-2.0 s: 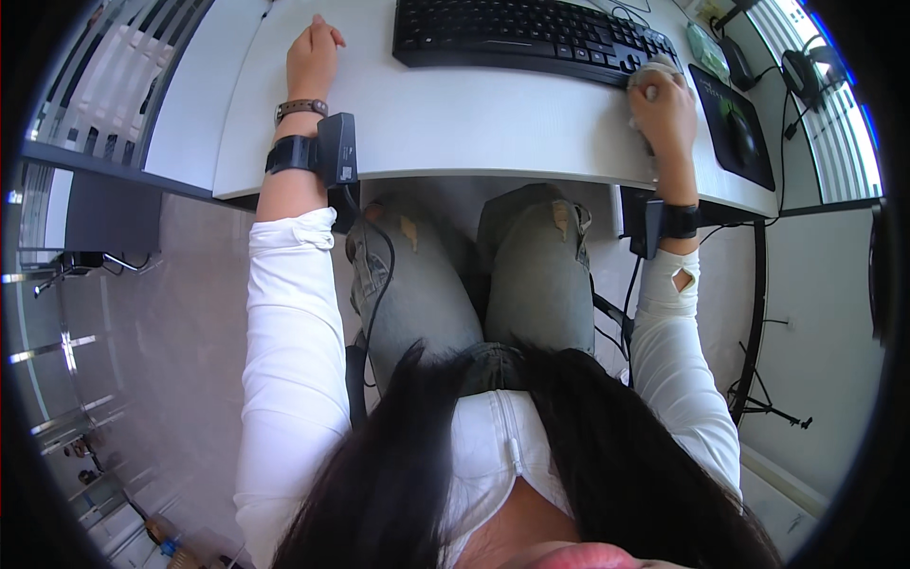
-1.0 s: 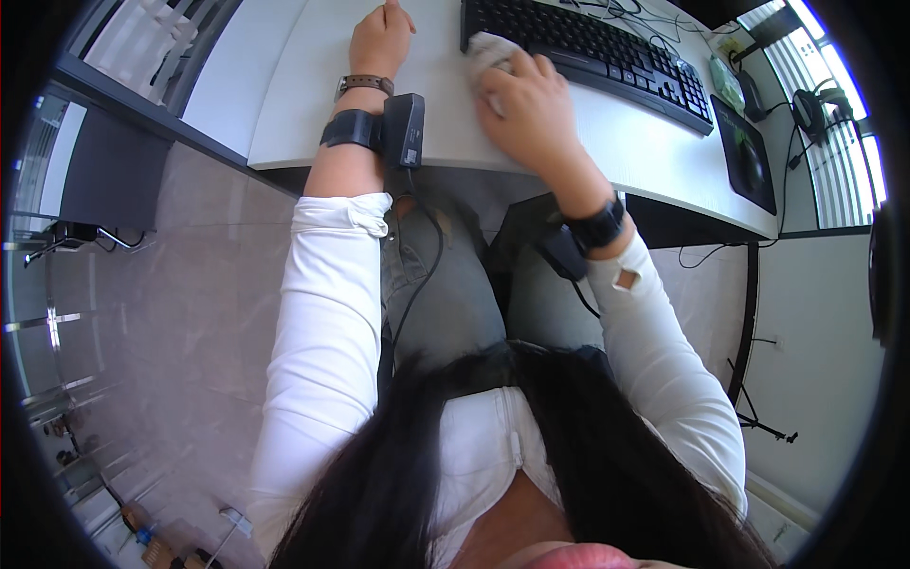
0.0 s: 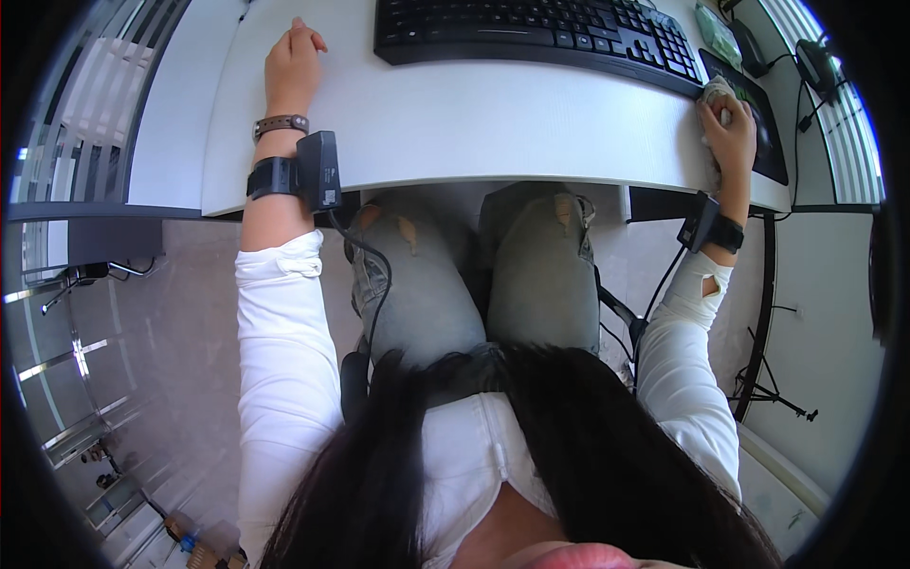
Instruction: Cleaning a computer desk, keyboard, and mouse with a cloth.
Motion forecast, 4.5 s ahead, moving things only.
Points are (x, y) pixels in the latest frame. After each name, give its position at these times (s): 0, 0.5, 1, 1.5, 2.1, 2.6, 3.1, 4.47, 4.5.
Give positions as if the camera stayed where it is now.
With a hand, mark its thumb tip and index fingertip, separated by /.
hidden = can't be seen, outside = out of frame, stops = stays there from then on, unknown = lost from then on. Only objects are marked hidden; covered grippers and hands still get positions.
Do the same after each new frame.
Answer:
beige cleaning cloth: (717, 100) (720, 99) (721, 98) (613, 90) (521, 117) (675, 135) (587, 115) (619, 125) (610, 124)
left hand: (299, 21)/(319, 50) (308, 21)/(317, 52) (317, 18)/(317, 51) (320, 13)/(323, 45) (317, 17)/(322, 47) (319, 10)/(326, 45) stops
right hand: (702, 106)/(714, 109) (699, 100)/(714, 115) (701, 100)/(715, 118) (585, 116)/(602, 125) (513, 174)/(523, 174) (660, 153)/(679, 147) (539, 155)/(567, 133) (571, 173)/(616, 152) (560, 177)/(603, 155)

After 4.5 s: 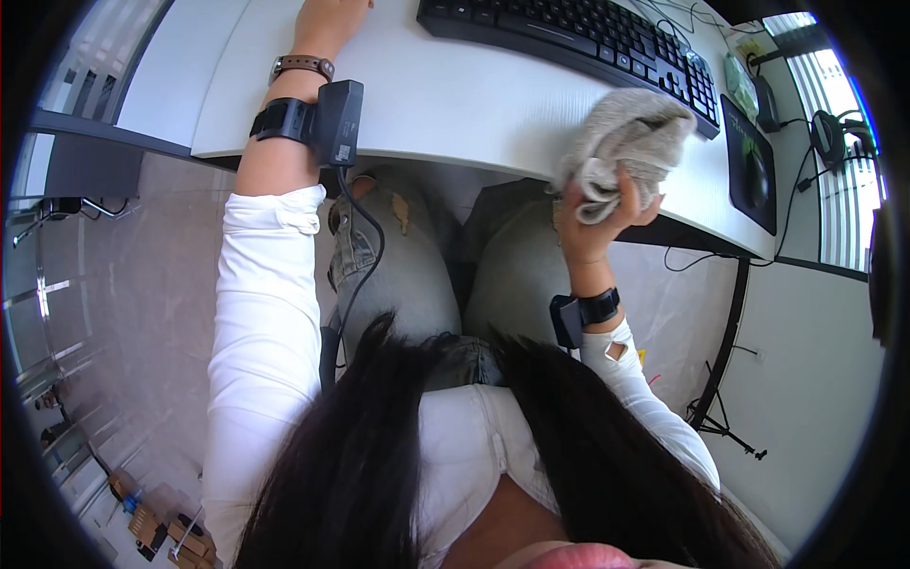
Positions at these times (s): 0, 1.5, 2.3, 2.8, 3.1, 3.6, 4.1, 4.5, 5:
beige cleaning cloth: (627, 144) (698, 187) (733, 209) (734, 209) (733, 207) (717, 195) (507, 103) (393, 88) (395, 96)
right hand: (567, 183)/(615, 170) (653, 208)/(683, 207) (700, 223)/(725, 233) (697, 225)/(725, 229) (694, 223)/(724, 230) (679, 214)/(718, 222) (501, 179)/(517, 129) (399, 162)/(384, 111) (409, 183)/(387, 117)

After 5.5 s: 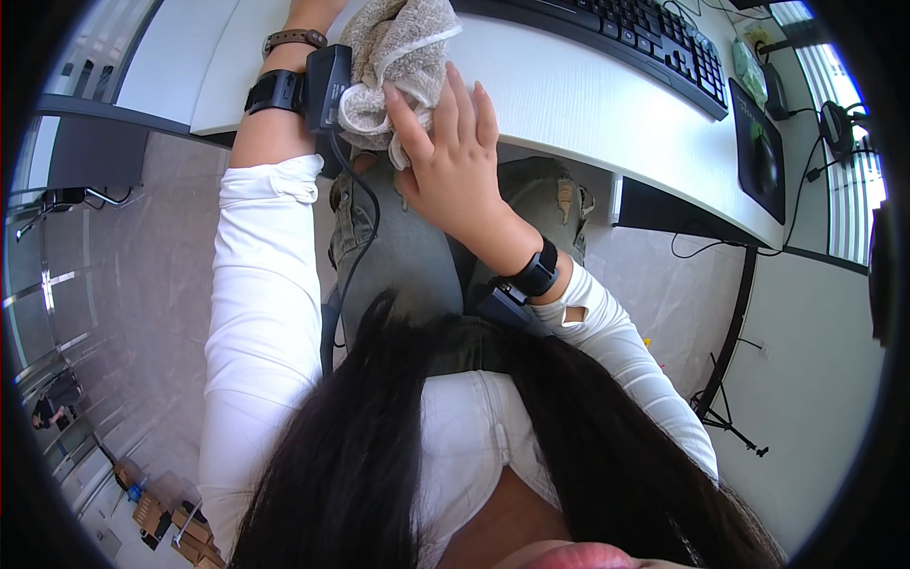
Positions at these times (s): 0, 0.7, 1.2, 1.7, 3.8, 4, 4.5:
beige cleaning cloth: (397, 68) (377, 60) (389, 61) (367, 80) (369, 68) (357, 13) outside
right hand: (410, 161)/(388, 89) (384, 179)/(372, 87) (396, 171)/(383, 101) (401, 156)/(391, 114) (410, 152)/(396, 110) (408, 152)/(386, 105) (409, 135)/(397, 104)

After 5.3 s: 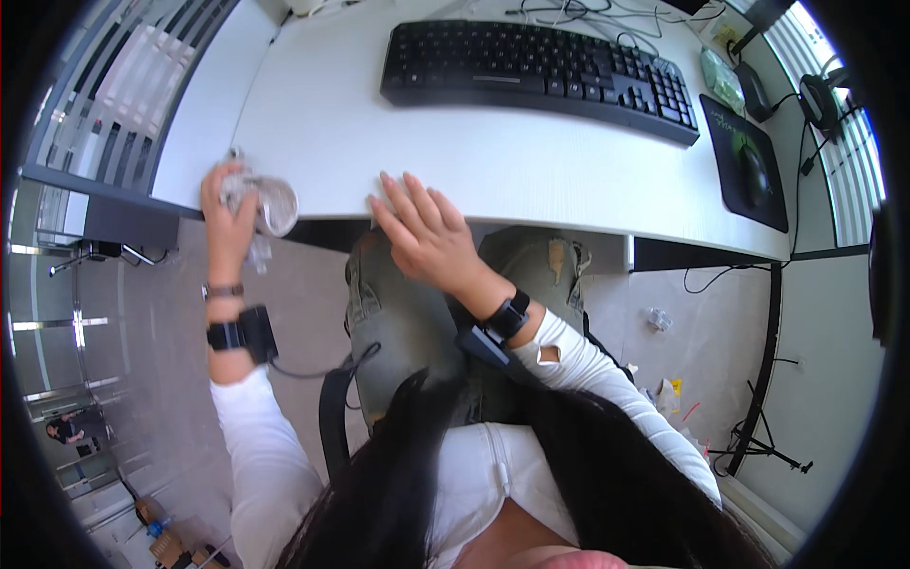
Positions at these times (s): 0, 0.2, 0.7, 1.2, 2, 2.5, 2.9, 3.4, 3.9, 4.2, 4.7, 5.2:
beige cleaning cloth: (259, 202) (263, 209) (248, 189) (256, 190) (276, 203) (401, 189) (532, 178) (537, 187) (429, 188) (311, 204) (277, 207) (320, 208)
left hand: (246, 195)/(235, 168) (250, 202)/(240, 182) (237, 182)/(241, 161) (241, 188)/(255, 169) (260, 200)/(254, 184) (449, 190)/(439, 171) (568, 209)/(574, 179) (559, 236)/(572, 207) (466, 239)/(480, 206) (362, 231)/(336, 201) (297, 204)/(275, 199) (342, 196)/(323, 189)
right hand: (401, 233)/(379, 197) (401, 228)/(382, 196) (406, 230)/(382, 194) (409, 233)/(382, 194) (399, 227)/(381, 195) (435, 253)/(444, 216) (497, 241)/(502, 203) (483, 271)/(481, 246) (403, 268)/(390, 257) (309, 297)/(288, 282) (270, 301)/(266, 283) (309, 303)/(304, 283)

